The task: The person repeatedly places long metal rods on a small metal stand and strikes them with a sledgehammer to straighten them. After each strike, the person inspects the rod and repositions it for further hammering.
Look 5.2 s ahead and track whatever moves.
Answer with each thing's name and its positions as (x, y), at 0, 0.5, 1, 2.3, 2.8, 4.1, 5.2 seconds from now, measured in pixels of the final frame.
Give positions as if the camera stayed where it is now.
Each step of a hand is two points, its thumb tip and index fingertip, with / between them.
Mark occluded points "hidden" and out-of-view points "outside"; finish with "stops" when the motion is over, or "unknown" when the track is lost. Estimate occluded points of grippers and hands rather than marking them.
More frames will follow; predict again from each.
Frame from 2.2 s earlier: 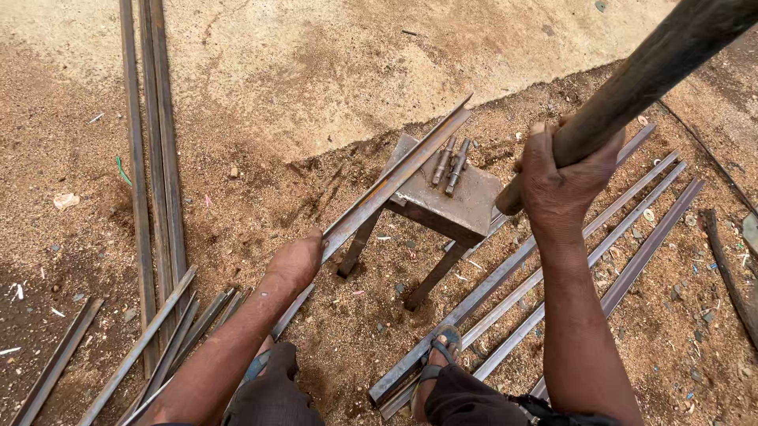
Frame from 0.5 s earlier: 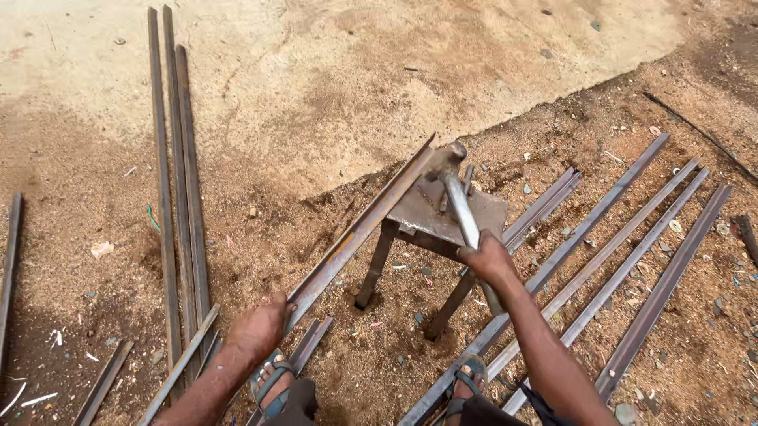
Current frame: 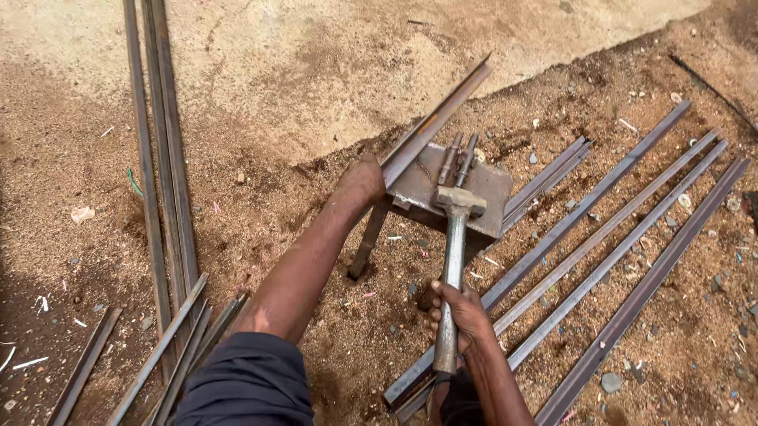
rusty angle iron with orange mark: (415, 144) (431, 196) (436, 215) outside outside (446, 346) (441, 343)
sledgehammer with metal handle: (455, 254) (468, 266) (475, 243) (474, 280) stops
left hand: (377, 195)/(364, 180) (416, 259)/(417, 262) (445, 256)/(435, 265) outside outside/(366, 415) outside outside/(456, 423)
right hand: (432, 286)/(437, 286) (444, 289)/(442, 292) (454, 265)/(458, 263) (528, 338)/(561, 306) outside (470, 338)/(429, 328) (443, 342)/(424, 331)

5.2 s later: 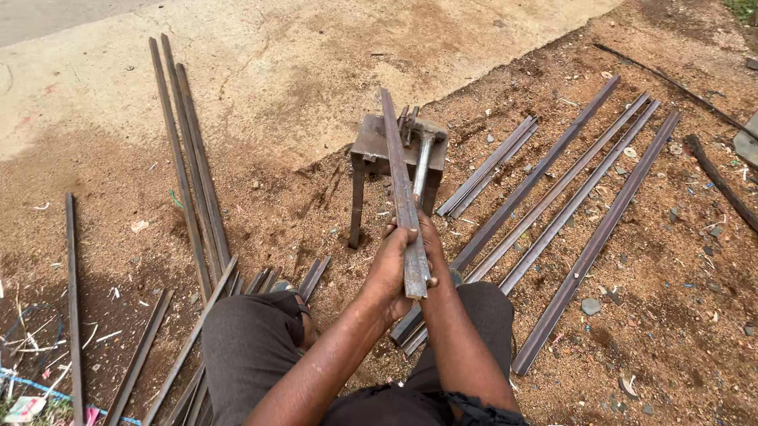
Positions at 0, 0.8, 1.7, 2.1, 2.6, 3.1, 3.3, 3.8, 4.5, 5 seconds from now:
rusty angle iron with orange mark: (402, 189) (387, 175) (406, 169) (408, 166) (403, 166) (400, 159) (401, 170) (414, 165) (410, 176) (389, 132)
left hand: (409, 232)/(417, 229) (418, 196)/(428, 198) (415, 204)/(438, 208) (420, 196)/(434, 198) (411, 204)/(425, 192) (403, 216)/(411, 218) (407, 210)/(421, 213) (421, 194)/(441, 203) (414, 211)/(426, 216) (376, 229)/(358, 212)
right hand: (410, 206)/(397, 204) (417, 192)/(384, 174) (444, 220)/(398, 176) (453, 242)/(396, 173) (442, 232)/(390, 178) (425, 234)/(407, 226) (427, 219)/(409, 208) (451, 245)/(404, 188) (440, 211)/(419, 213) (425, 194)/(429, 194)

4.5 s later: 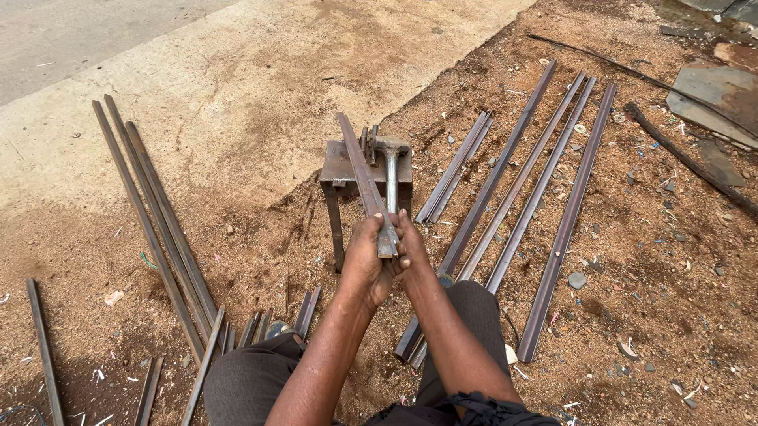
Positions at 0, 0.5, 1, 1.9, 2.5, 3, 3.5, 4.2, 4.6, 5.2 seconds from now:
rusty angle iron with orange mark: (366, 183) (340, 143) (337, 138) (340, 153) (337, 164) (332, 178) (347, 172) (346, 139) (342, 146) (325, 116)
sledgehammer with metal handle: (391, 183) (383, 166) (390, 128) (434, 42) outside (380, 145) (387, 189) (385, 180) (384, 180) (465, 94)
left hand: (375, 218)/(388, 220) (346, 240)/(325, 227) (339, 214)/(344, 222) (343, 227)/(351, 230) (343, 244)/(350, 248) (338, 261)/(343, 261) (369, 236)/(350, 225) (349, 154)/(363, 165) (355, 172)/(357, 180) (345, 193)/(334, 198)
right hand: (404, 210)/(385, 216) (388, 196)/(393, 195) (404, 185)/(416, 181) (420, 47)/(445, 34) (389, 73)/(411, 56) (386, 192)/(398, 182) (374, 231)/(376, 234) (373, 210)/(375, 212) (380, 212)/(378, 210) (453, 94)/(465, 84)

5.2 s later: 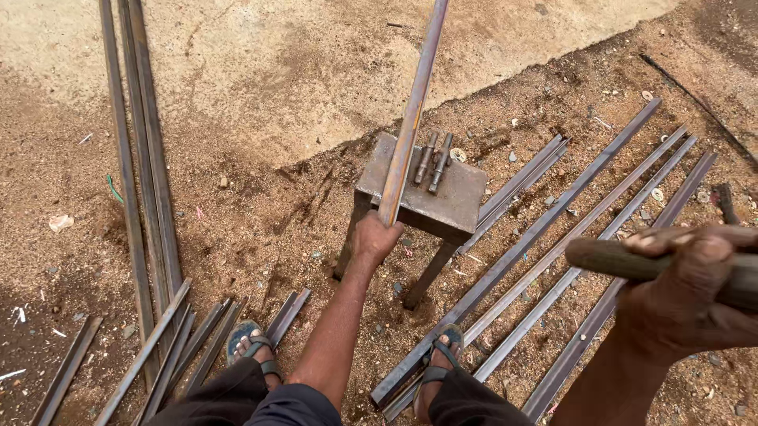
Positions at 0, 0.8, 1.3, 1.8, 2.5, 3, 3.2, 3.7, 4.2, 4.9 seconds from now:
rusty angle iron with orange mark: (410, 124) (405, 122) (408, 123) (404, 139) (400, 118) (398, 153) (416, 234) (464, 284) (461, 288) (450, 271)
sledgehammer with metal handle: (711, 275) (642, 142) (533, 134) (454, 174) (439, 192) (462, 225) (472, 243) (526, 301) stops
left hand: (398, 230)/(381, 225) (403, 238)/(380, 222) (401, 254)/(381, 235) (396, 261)/(375, 243) (404, 253)/(388, 238) (404, 280)/(387, 242) (407, 349)/(389, 301) (490, 369)/(463, 331) (470, 383)/(505, 385) (444, 370)/(481, 363)
right hand: (666, 243)/(703, 245) (572, 133)/(633, 116) (503, 197)/(530, 180) (444, 215)/(462, 198) (445, 233)/(463, 215) (437, 249)/(438, 250) (453, 250)/(481, 241) (475, 308)/(437, 269) (498, 250)/(437, 233) (479, 244)/(427, 237)

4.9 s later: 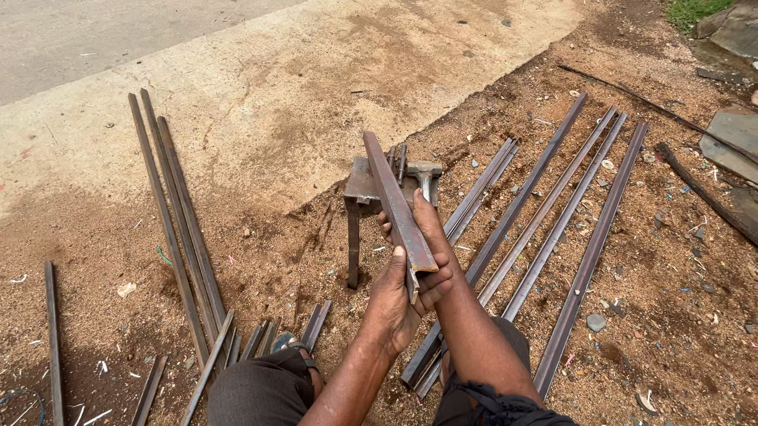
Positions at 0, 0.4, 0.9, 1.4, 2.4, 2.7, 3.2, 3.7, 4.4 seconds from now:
rusty angle iron with orange mark: (397, 207) (389, 221) (389, 215) (389, 192) (377, 215) (374, 210) (371, 202) (372, 213) (367, 225)
sledgehammer with metal handle: (425, 187) (425, 187) (429, 192) (489, 83) (423, 207) (425, 205) (420, 199) (421, 202) (428, 208)
left hand: (394, 251)/(424, 250) (392, 239)/(403, 246) (388, 260)/(384, 259) (385, 256)/(362, 249) (373, 250)/(380, 256) (377, 214)/(400, 217) (396, 199)/(414, 209) (378, 198)/(405, 207) (365, 252)/(390, 265)
right hand: (419, 192)/(386, 202) (408, 223)/(409, 222) (427, 232)/(433, 232) (494, 138)/(501, 121) (413, 236)/(419, 244) (416, 221)/(435, 212) (411, 224)/(419, 216) (421, 223)/(420, 220) (395, 218)/(395, 213)

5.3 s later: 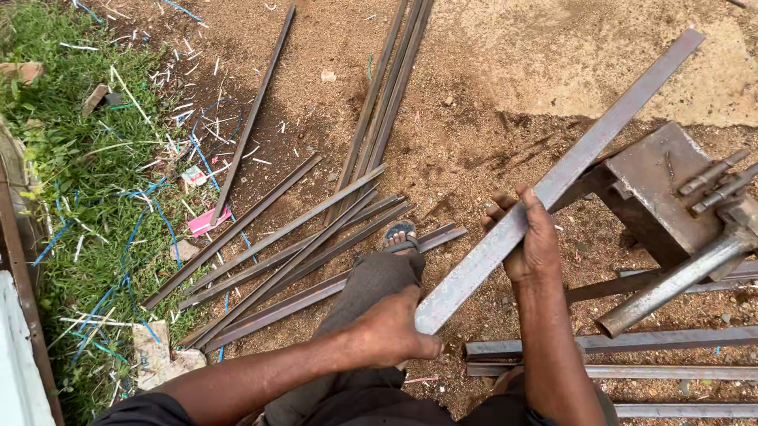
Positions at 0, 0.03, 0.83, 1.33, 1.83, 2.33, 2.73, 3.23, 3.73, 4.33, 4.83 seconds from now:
rusty angle iron with orange mark: (557, 183) (538, 177) (281, 174) (293, 133) (300, 118) stops
short angle iron: (722, 284) (722, 284) (722, 284) (722, 284) (722, 284) (722, 284) (733, 334) outside outside outside outside
left hand: (431, 348)/(416, 309) (414, 343)/(399, 304) (235, 272)/(219, 263) (314, 198)/(307, 181) (621, 236)/(636, 190) (604, 257)/(664, 218) (593, 274)/(653, 225) (607, 277)/(665, 223) (632, 311)/(662, 263) outside outside
right hand: (530, 192)/(518, 191) (513, 185)/(502, 185) (575, 304)/(584, 293) (478, 346)/(488, 331) (536, 363)/(543, 360) (590, 370)/(590, 373) (641, 325)/(636, 334) (677, 333)/(664, 332) outside outside outside/(650, 423)

